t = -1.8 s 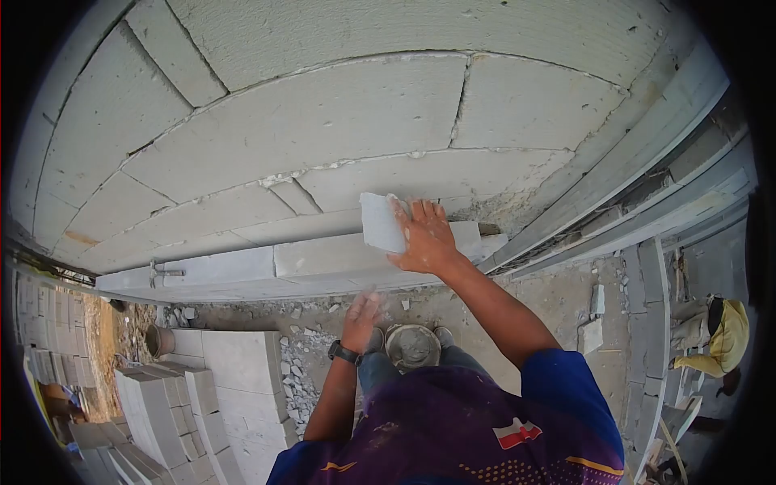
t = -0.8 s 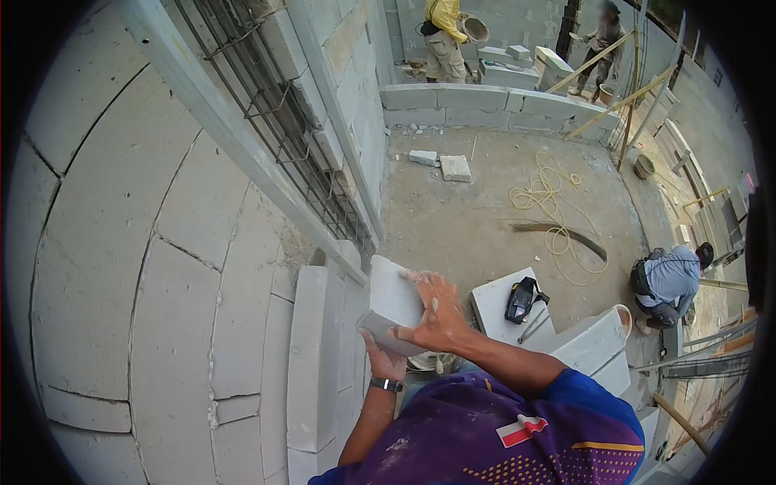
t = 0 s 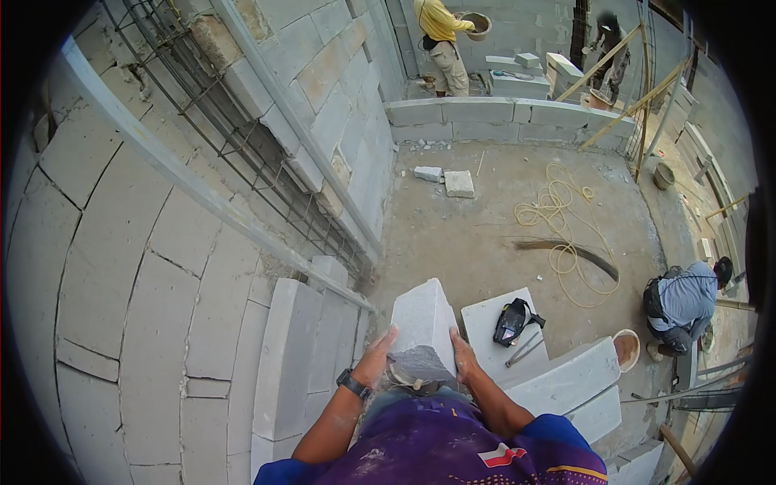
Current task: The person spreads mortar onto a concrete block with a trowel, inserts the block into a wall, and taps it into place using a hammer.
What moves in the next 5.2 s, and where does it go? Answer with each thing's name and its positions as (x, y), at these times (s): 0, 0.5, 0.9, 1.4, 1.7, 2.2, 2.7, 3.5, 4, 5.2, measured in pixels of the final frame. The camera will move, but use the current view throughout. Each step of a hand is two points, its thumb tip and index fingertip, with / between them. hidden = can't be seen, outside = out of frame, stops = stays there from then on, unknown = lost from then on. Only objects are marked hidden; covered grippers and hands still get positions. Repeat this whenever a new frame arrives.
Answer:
small cut concrete block: (423, 330) (430, 338) (395, 353) (367, 360) (373, 367) (388, 364) stops
wooden-handled trowel: hidden hidden hidden (420, 370) (421, 374) (428, 365) (423, 372) (412, 369) (409, 373) (404, 377)
left hand: (393, 328)/(405, 326) (420, 344)/(406, 335) (385, 354)/(380, 355) (361, 363)/(356, 369) (369, 367)/(366, 375) (374, 361)/(382, 370) (377, 359)/(385, 367) (385, 355)/(391, 365) stops
right hand: (452, 329)/(441, 337) (446, 344)/(463, 332) (424, 346)/(433, 349) (412, 378)/(421, 383) (415, 381)/(421, 380) (428, 372)/(432, 373) (422, 382)/(425, 383) (412, 388)/(418, 381) (406, 397)/(413, 384) (401, 398)/(408, 385)

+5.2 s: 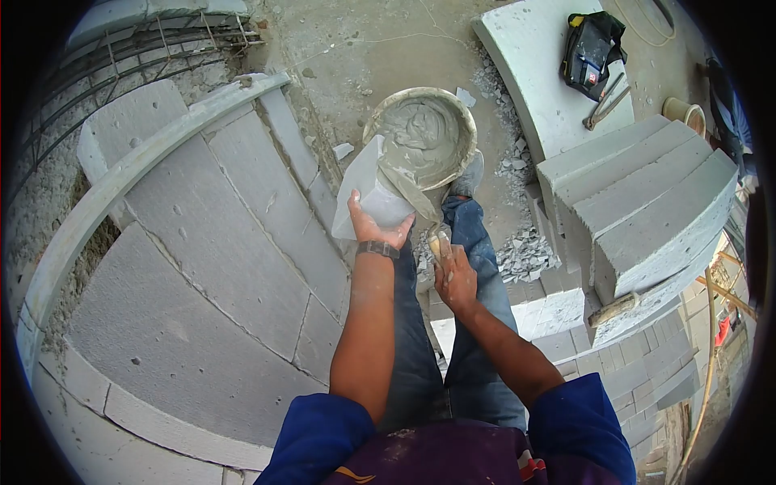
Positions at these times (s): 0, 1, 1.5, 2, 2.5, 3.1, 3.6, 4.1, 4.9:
small cut concrete block: (373, 190) (375, 194) (376, 220) (363, 219) (364, 228) (358, 228) (354, 224) (362, 203) (382, 197)
wooden-handled trowel: (427, 215) (433, 151) (429, 162) (425, 182) (448, 197) (436, 202) (449, 210) (448, 238) (489, 218)
left hand: (354, 189)/(378, 191) (355, 208)/(376, 211) (359, 243)/(359, 237) (340, 245)/(344, 231) (330, 253)/(347, 236) (314, 253)/(343, 236) (309, 252)/(339, 234) (323, 236)/(358, 221) (340, 236)/(379, 220)
right hand: (440, 265)/(444, 236) (444, 177)/(448, 170) (449, 184)/(444, 172) (438, 210)/(433, 206) (480, 243)/(471, 220) (479, 252)/(471, 219) (504, 273)/(498, 240) (483, 300)/(486, 268) (497, 269)/(505, 245)

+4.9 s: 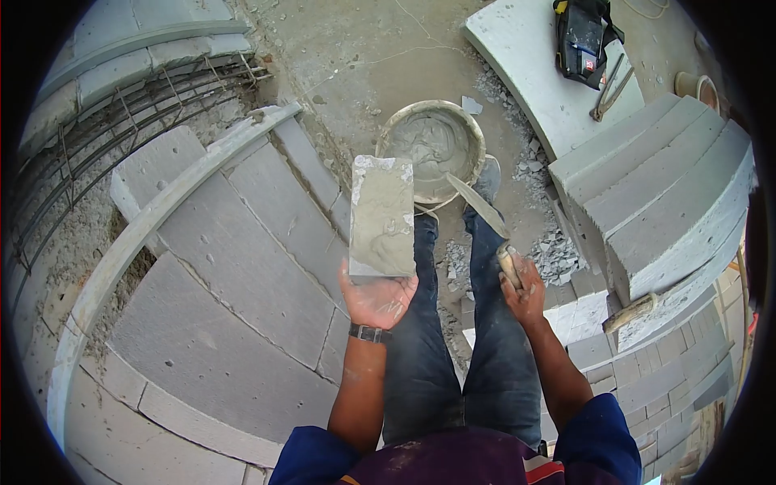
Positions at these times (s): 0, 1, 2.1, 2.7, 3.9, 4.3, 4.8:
small cut concrete block: (382, 217) (377, 269) (362, 253) (380, 260) (375, 256) (381, 260) (372, 263)
wooden-handled trowel: (495, 227) (440, 235) (489, 234) (443, 255) (454, 292) (462, 244) (456, 283)
left hand: (345, 256)/(381, 238) (324, 298)/(364, 281) (328, 289)/(374, 267) (327, 284)/(375, 267) (324, 284)/(355, 266) (325, 290)/(353, 269) (326, 293)/(346, 273)
right hand: (505, 277)/(511, 253) (487, 279)/(483, 250) (514, 286)/(517, 259) (503, 243)/(496, 285) (518, 273)/(515, 307) (503, 222)/(505, 265) (511, 270)/(505, 304)

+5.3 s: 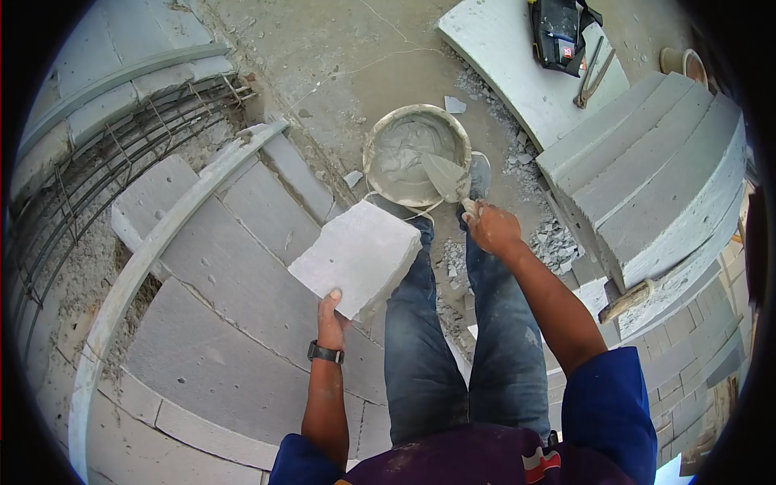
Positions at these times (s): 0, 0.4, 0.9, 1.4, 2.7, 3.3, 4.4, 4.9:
small cut concrete block: (356, 259) (312, 339) hidden hidden (55, 390) (56, 366) (82, 323) (75, 333)
left hand: (335, 292)/(337, 276) (319, 365)/(261, 352) outside outside unknown
right hand: (468, 218)/(481, 211) (485, 238)/(493, 218) (636, 222)/(628, 203) (630, 249)/(621, 235) (596, 311)/(589, 303) (604, 309)/(595, 294) (591, 328)/(587, 315) (573, 326)/(567, 310)

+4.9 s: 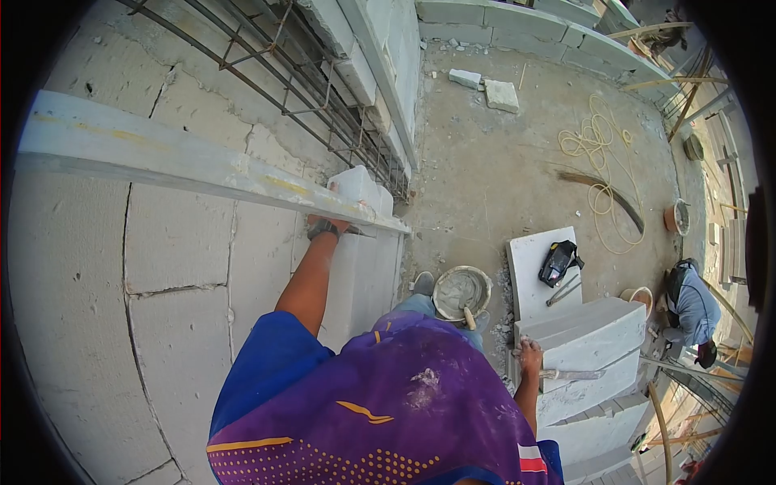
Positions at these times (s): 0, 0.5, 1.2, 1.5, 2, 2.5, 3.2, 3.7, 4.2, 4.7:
left hand: (360, 206)/(332, 184) (346, 218)/(336, 191) (352, 222)/(339, 214) (353, 221)/(341, 212) (353, 221)/(341, 209) (352, 222)/(340, 212) (350, 226)/(339, 213) (426, 294)/(409, 268) (487, 326)/(496, 298) (456, 353)/(464, 327)
right hand: (523, 339)/(520, 340) (520, 331)/(518, 332) (528, 322)/(528, 322) (530, 321)/(530, 321) (521, 322)/(520, 323) (520, 326)/(520, 328) (542, 374)/(540, 377) (545, 373)/(542, 374) (515, 408)/(510, 409) (458, 443)/(453, 444)

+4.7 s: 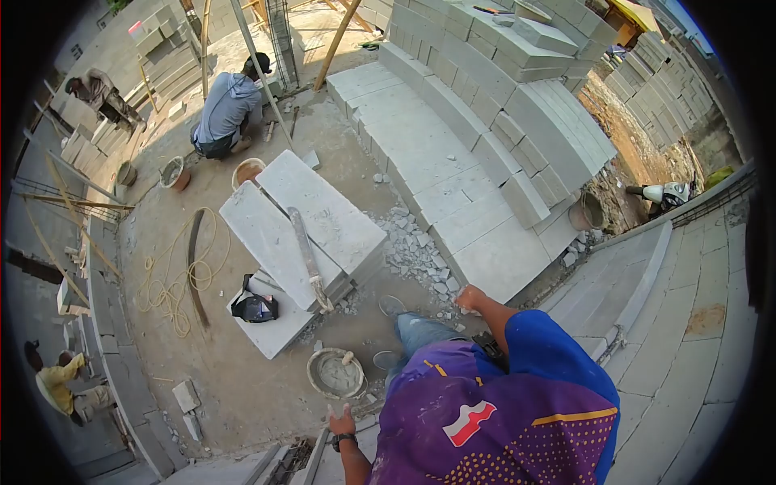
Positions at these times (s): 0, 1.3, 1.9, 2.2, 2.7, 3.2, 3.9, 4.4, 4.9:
claw hammer: (607, 344) (607, 344) (610, 349) (575, 296) (455, 166) (241, 370) (239, 441) (269, 473) (261, 484)
left hand: (348, 406)/(327, 407) (356, 284)/(339, 281) (371, 286)/(350, 282) (375, 296)/(353, 300) (367, 367)/(354, 379) outside outside stops
right hand: (454, 301)/(460, 301) (515, 286)/(516, 291) (594, 350)/(596, 356) (566, 253)/(570, 262) (449, 188)/(460, 192) (273, 368)/(282, 357) (244, 434)/(242, 420) (270, 473)/(273, 468) (260, 480)/(264, 468)

